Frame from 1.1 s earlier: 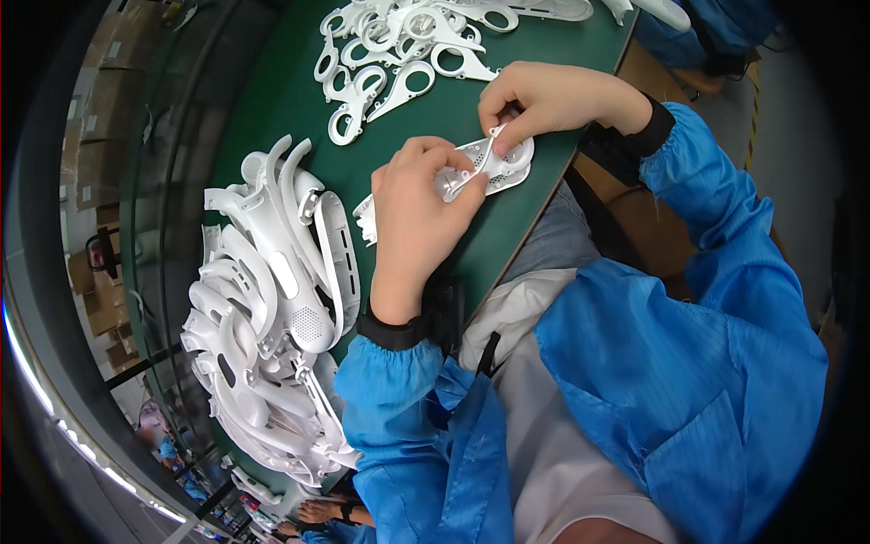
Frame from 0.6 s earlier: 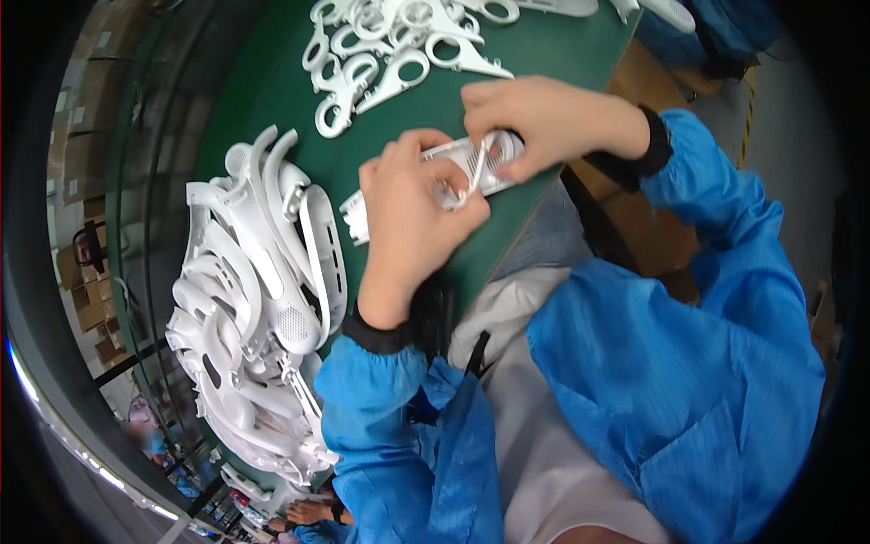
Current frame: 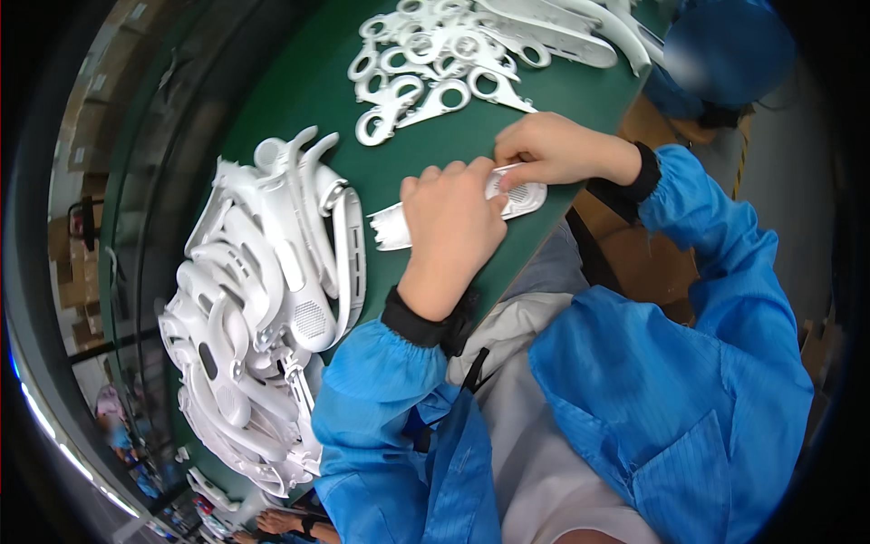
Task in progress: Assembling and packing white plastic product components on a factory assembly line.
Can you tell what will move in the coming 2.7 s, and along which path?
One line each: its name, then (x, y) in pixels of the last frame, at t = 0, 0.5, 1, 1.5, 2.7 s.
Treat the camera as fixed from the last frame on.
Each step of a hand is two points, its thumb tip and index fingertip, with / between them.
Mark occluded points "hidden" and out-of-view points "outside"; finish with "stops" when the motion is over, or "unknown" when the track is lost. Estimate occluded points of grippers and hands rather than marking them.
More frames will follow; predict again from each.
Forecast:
white curved plastic shell with grille: (462, 207) (372, 21) (340, 8) (340, 8) hidden
white curved plastic shell with grille: hidden (235, 188) (249, 161) (429, 98) (452, 189)
left hand: (498, 204)/(484, 174) (505, 206)/(503, 205) (520, 199)/(519, 195) (447, 175)/(430, 160) (436, 200)/(434, 176)
right hand: (508, 188)/(512, 171) (364, 23)/(385, 25) (271, 124)/(255, 120) (473, 129)/(467, 122) (542, 125)/(499, 100)

